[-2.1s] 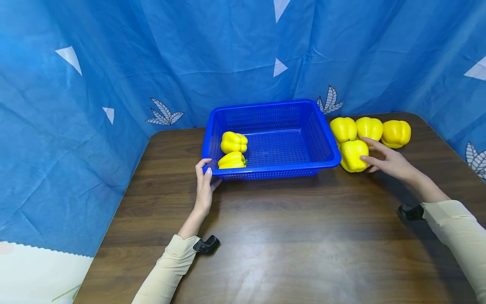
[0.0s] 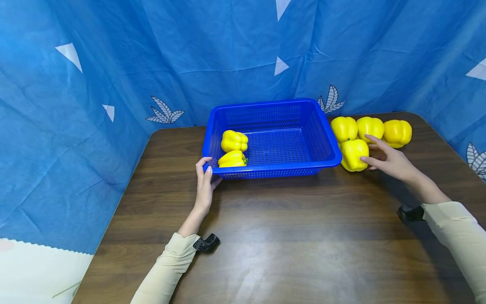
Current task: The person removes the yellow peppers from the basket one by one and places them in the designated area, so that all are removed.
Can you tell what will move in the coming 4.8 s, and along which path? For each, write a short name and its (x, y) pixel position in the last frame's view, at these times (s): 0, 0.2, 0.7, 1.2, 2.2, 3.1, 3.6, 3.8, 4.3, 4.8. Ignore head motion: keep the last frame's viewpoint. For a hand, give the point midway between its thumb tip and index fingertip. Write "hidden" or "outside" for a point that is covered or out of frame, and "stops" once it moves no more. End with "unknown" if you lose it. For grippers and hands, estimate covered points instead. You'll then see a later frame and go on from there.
right hand: (367, 146) (369, 145) (372, 141) (374, 137) (345, 120) (311, 114) (291, 113) (288, 114) (283, 109) (271, 101)

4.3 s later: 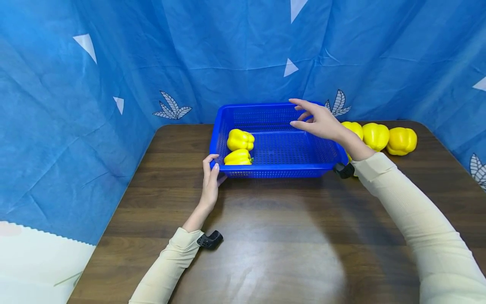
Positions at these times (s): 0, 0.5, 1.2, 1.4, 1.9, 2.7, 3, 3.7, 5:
yellow bell pepper: (241, 140) (241, 140) (241, 140) (241, 140) (241, 140) (241, 140) (241, 140) (244, 140) (263, 121)
right hand: (292, 110) (280, 103) (260, 110) (255, 115) (246, 125) (236, 130) (236, 132) (240, 135) (262, 113)

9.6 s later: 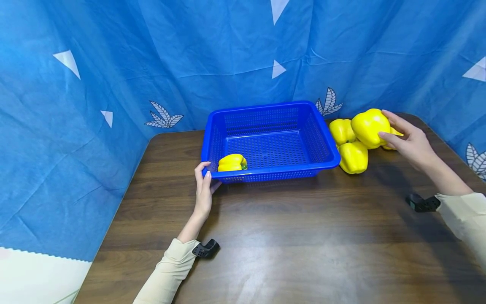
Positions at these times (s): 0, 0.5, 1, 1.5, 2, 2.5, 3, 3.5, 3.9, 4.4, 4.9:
yellow bell pepper: (371, 128) (379, 134) (388, 143) (387, 154) (385, 159) (384, 160) stops
right hand: (386, 122) (395, 128) (404, 139) (401, 147) (398, 151) (398, 154) (396, 153) (398, 152) (400, 151) (401, 149) (402, 145)

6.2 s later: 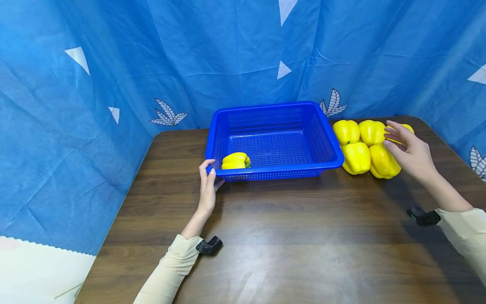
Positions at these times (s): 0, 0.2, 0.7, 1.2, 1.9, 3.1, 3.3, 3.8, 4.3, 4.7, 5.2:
right hand: (388, 130) (383, 128) (366, 126) (346, 122) (315, 121) (270, 131) (266, 133) (251, 143) (240, 152) (232, 157) (232, 159)

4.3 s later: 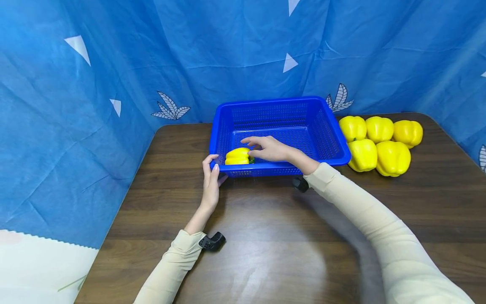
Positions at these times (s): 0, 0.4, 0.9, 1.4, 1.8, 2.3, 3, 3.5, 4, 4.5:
yellow bell pepper: (239, 157) (239, 157) (239, 156) (247, 153) (247, 152) (245, 148) (246, 149) (249, 150) (251, 148) (263, 135)
right hand: (244, 148) (236, 153) (235, 155) (241, 147) (244, 147) (248, 148) (245, 149) (246, 150) (248, 148) (260, 132)

